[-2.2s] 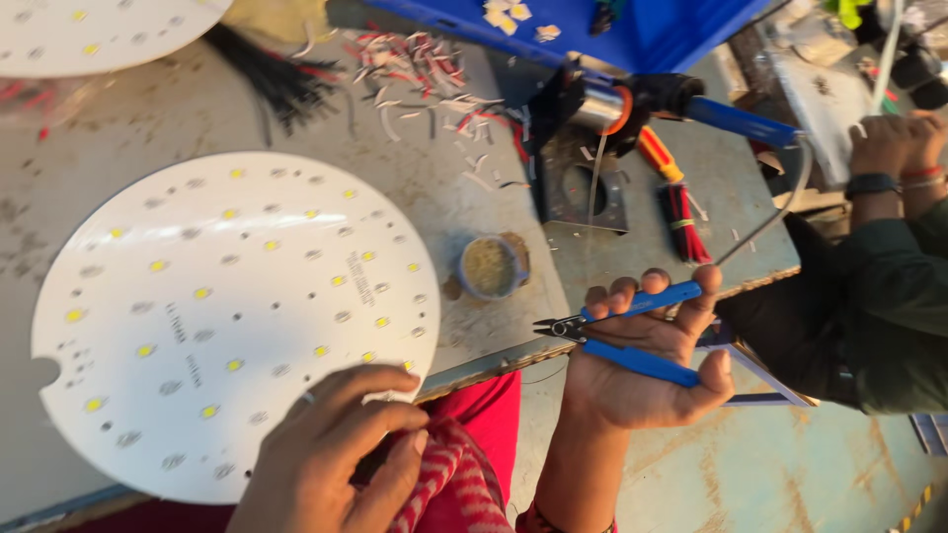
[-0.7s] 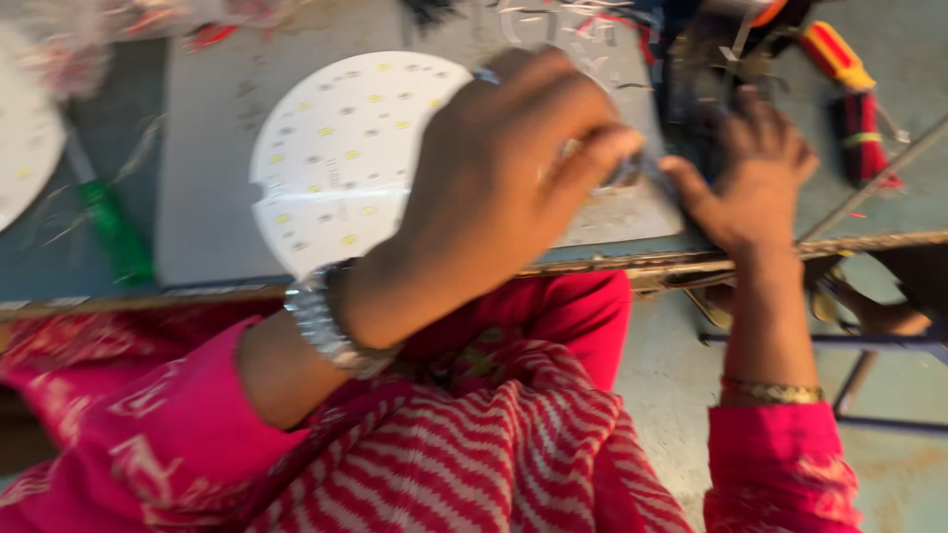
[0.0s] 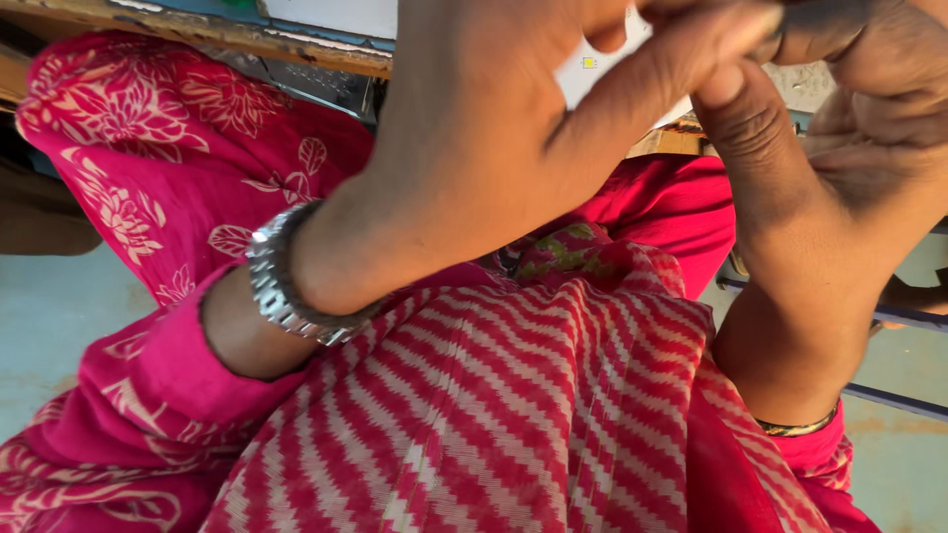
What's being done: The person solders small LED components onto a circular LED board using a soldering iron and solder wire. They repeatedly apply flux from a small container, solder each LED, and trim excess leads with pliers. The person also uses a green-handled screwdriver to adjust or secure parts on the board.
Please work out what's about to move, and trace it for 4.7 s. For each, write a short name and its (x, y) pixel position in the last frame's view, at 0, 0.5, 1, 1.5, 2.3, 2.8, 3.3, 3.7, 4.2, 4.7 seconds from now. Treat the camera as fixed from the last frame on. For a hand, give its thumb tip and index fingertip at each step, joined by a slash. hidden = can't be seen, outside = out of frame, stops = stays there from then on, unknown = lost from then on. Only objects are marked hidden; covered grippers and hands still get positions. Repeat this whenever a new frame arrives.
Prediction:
small blue flux cup: (757, 99) (757, 99) (757, 99) (764, 70) (664, 175) (671, 172) (681, 189) (645, 185) (689, 177) (660, 188)
thin piece of silver wire: hidden (668, 99) hidden hidden (677, 155) (658, 187) (629, 168) (610, 156) hidden hidden
left hand: (696, 47)/(728, 23) (585, 112)/(604, 77) (549, 162)/(537, 151) (550, 127)/(533, 110) (641, 208)/(648, 179) (629, 226)/(640, 194) (584, 182)/(573, 187) (579, 162)/(563, 176) (575, 178)/(566, 176) (586, 187)/(586, 161)
right hand: (692, 76)/(730, 74) (704, 142)/(750, 99) (717, 169)/(941, 50) (741, 103)/outside (646, 203)/outside (644, 208)/outside (646, 229)/outside (625, 229)/(642, 192) (655, 228)/(776, 150) (634, 247)/(896, 102)

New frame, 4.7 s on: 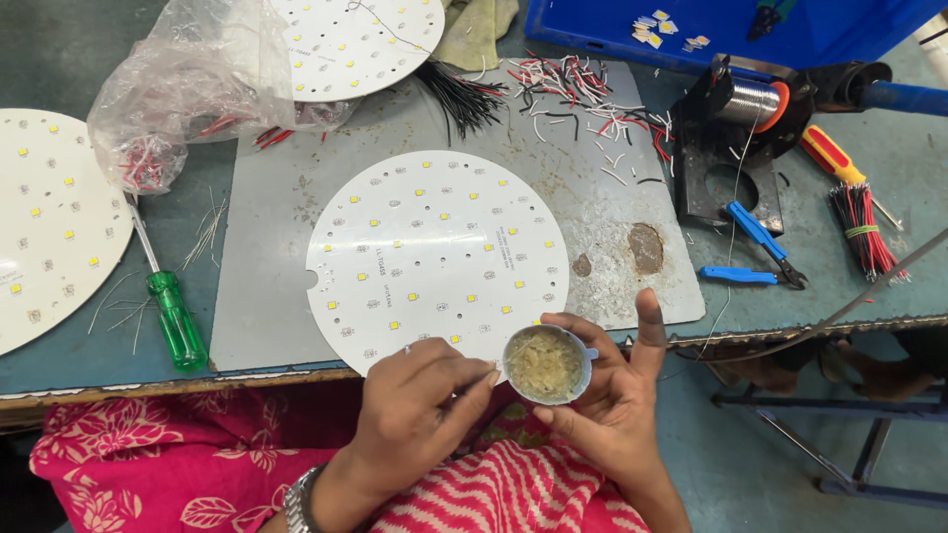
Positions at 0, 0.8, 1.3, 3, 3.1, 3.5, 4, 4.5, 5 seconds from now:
small blue flux cup: (547, 364) (593, 335) (648, 263) (644, 252) stops
blue-handled soldering iron: (880, 95) (880, 95) hidden hidden hidden (787, 304) (632, 300) (605, 298) (600, 298)
thin piece of silver wire: hidden (495, 374) (444, 381) (377, 331) (377, 329) (452, 320) (455, 320) stops
left hand: (490, 382)/(483, 370) (463, 396)/(464, 386) (414, 401)/(408, 391) (355, 361)/(342, 346) (358, 357)/(345, 341) (436, 335)/(432, 322) (441, 334)/(437, 323) stops
right hand: (541, 407)/(653, 294) (585, 374)/(700, 279) (639, 300)/(748, 231) unknown

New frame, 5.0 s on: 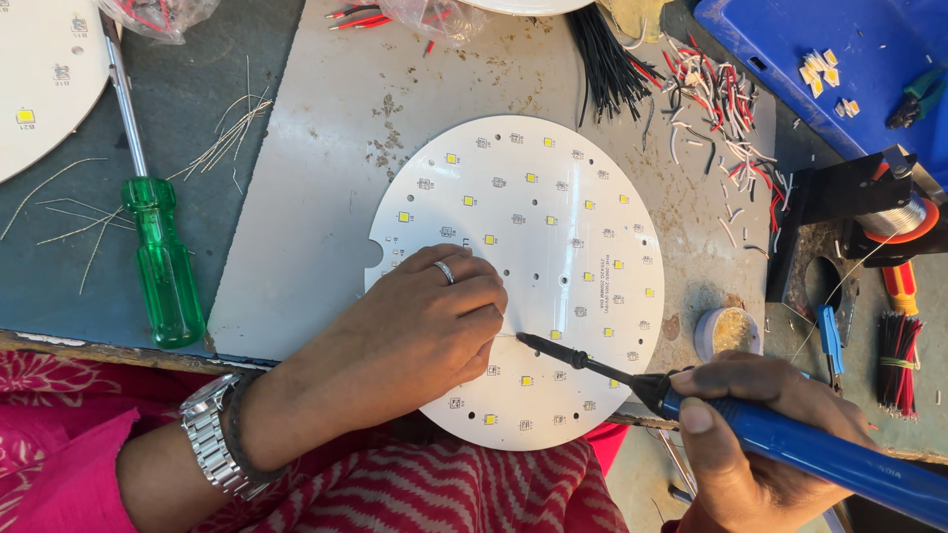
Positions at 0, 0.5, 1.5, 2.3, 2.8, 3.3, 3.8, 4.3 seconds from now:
blue-handled cutting pliers: (831, 343) (831, 343) (831, 343) (831, 343) (850, 414) (649, 378) (576, 344) (585, 353)
blue-handled soldering iron: (718, 412) (738, 417) hidden outside outside hidden hidden hidden
thin piece of silver wire: (505, 336) (506, 334) (477, 337) (471, 332) (494, 329) (506, 339) hidden hidden
left hand: (482, 348)/(481, 331) (482, 344)/(483, 327) (446, 356)/(444, 342) (443, 343)/(441, 329) (474, 340)/(460, 332) (484, 354)/(479, 341) (493, 370)/(496, 345) (490, 364)/(493, 347)
right hand: (688, 396)/(706, 382) (715, 402)/(736, 397) outside (741, 372)/(800, 334) (828, 416)/(850, 388) (897, 526)/(755, 396) (854, 505)/(702, 372) outside/(696, 380)

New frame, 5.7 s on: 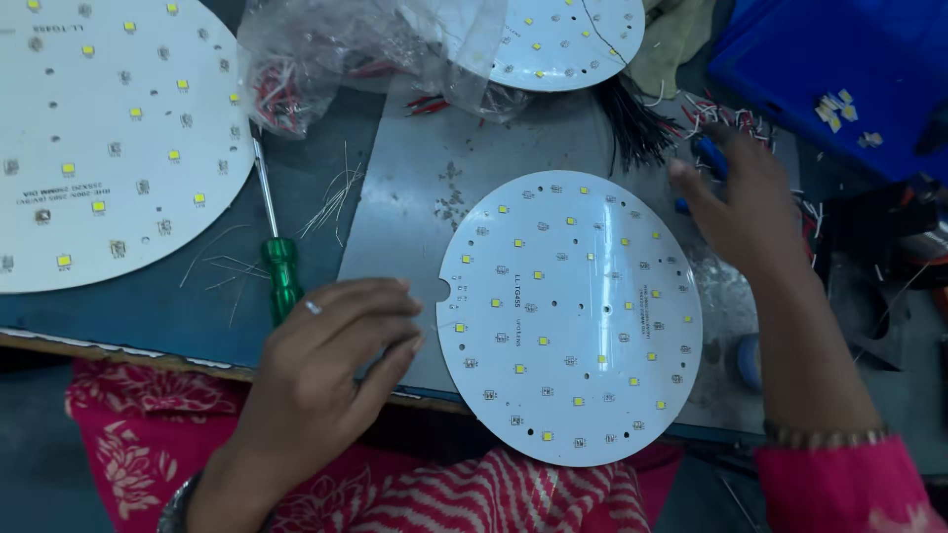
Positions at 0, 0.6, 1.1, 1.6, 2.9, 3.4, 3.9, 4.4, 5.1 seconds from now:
blue-handled cutting pliers: (705, 163) (723, 192) stops
blue-handled soldering iron: hidden hidden hidden hidden (725, 452) (700, 460) (729, 457) (702, 453) (735, 447)
thin piece of silver wire: hidden (451, 366) (467, 391) (478, 395) hidden hidden hidden hidden hidden
left hand: (411, 345)/(404, 330) (421, 380)/(417, 363) (444, 406)/(437, 391) (466, 403)/(461, 391) (475, 407)/(477, 385) (473, 409)/(478, 382) (475, 412)/(477, 384) (476, 411)/(476, 381) (472, 401)/(468, 388)
right hand: (671, 172)/(712, 128) (853, 362)/(876, 344) unknown

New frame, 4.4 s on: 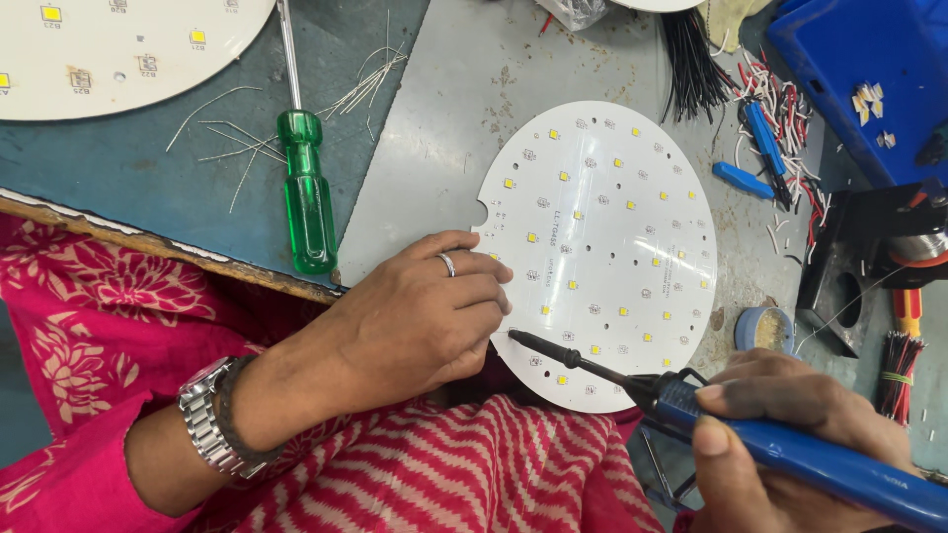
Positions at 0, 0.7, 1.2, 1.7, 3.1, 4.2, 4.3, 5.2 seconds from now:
blue-handled soldering iron: (704, 415) (738, 413) (711, 407) (715, 411) (726, 413) (848, 444) (854, 435) outside
left hand: (481, 351)/(487, 322) (481, 341)/(480, 327) (477, 346)/(478, 333) (479, 350)/(479, 332) (477, 349)/(479, 328) (475, 303)/(466, 297) (478, 303)/(471, 296) (408, 323)/(405, 314)
right hand: (707, 410)/(728, 402) (745, 409)/(760, 400) (717, 404)/(736, 395) (727, 404)/(751, 388) (737, 410)/(754, 406) (854, 493)/(855, 448) (848, 485)/(855, 447) outside/(934, 288)

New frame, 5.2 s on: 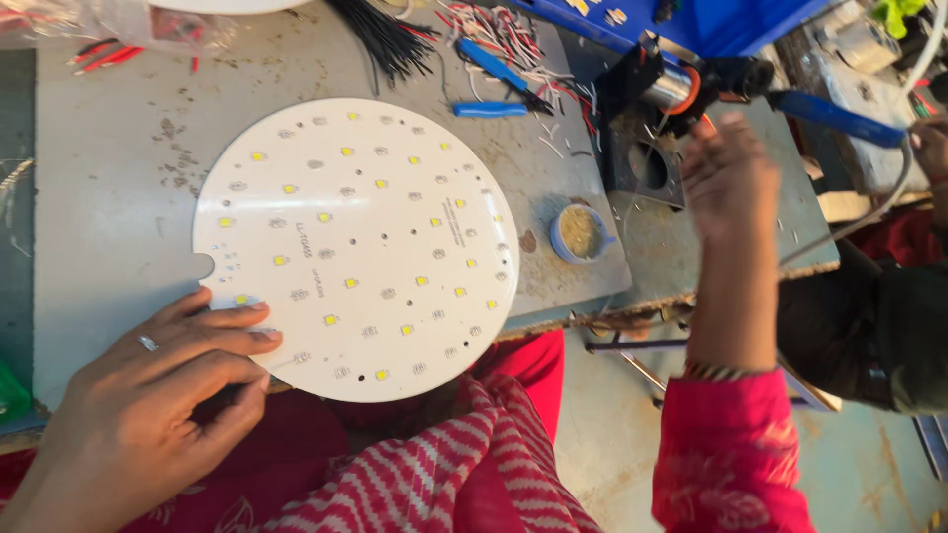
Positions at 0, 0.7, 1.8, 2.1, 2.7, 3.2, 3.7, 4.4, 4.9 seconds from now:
blue-handled cutting pliers: (501, 92) (475, 70) (368, 343) (379, 342) (389, 348) (502, 48) (495, 121) stops
small blue flux cup: (579, 232) (579, 232) (579, 232) (579, 232) (579, 232) (579, 232) (579, 232) (576, 243) (525, 324)
thin piece of silver wire: (284, 364) hidden hidden hidden hidden hidden hidden hidden (500, 329)
left hand: (256, 390)/(243, 384) (295, 383)/(327, 345) (296, 383)/(283, 368) (296, 384)/(286, 370) (298, 384)/(289, 367) (174, 334)/(155, 323) (181, 338)/(190, 317) (457, 349)/(457, 335) (487, 348)/(488, 338)
right hand: (735, 110)/(723, 115) (486, 93)/(518, 19) (533, 354)/(431, 276) (534, 362)/(433, 280) (516, 361)/(420, 303) (461, 66)/(479, 3) (527, 203)/(539, 120) (541, 277)/(632, 201) (498, 362)/(630, 319)

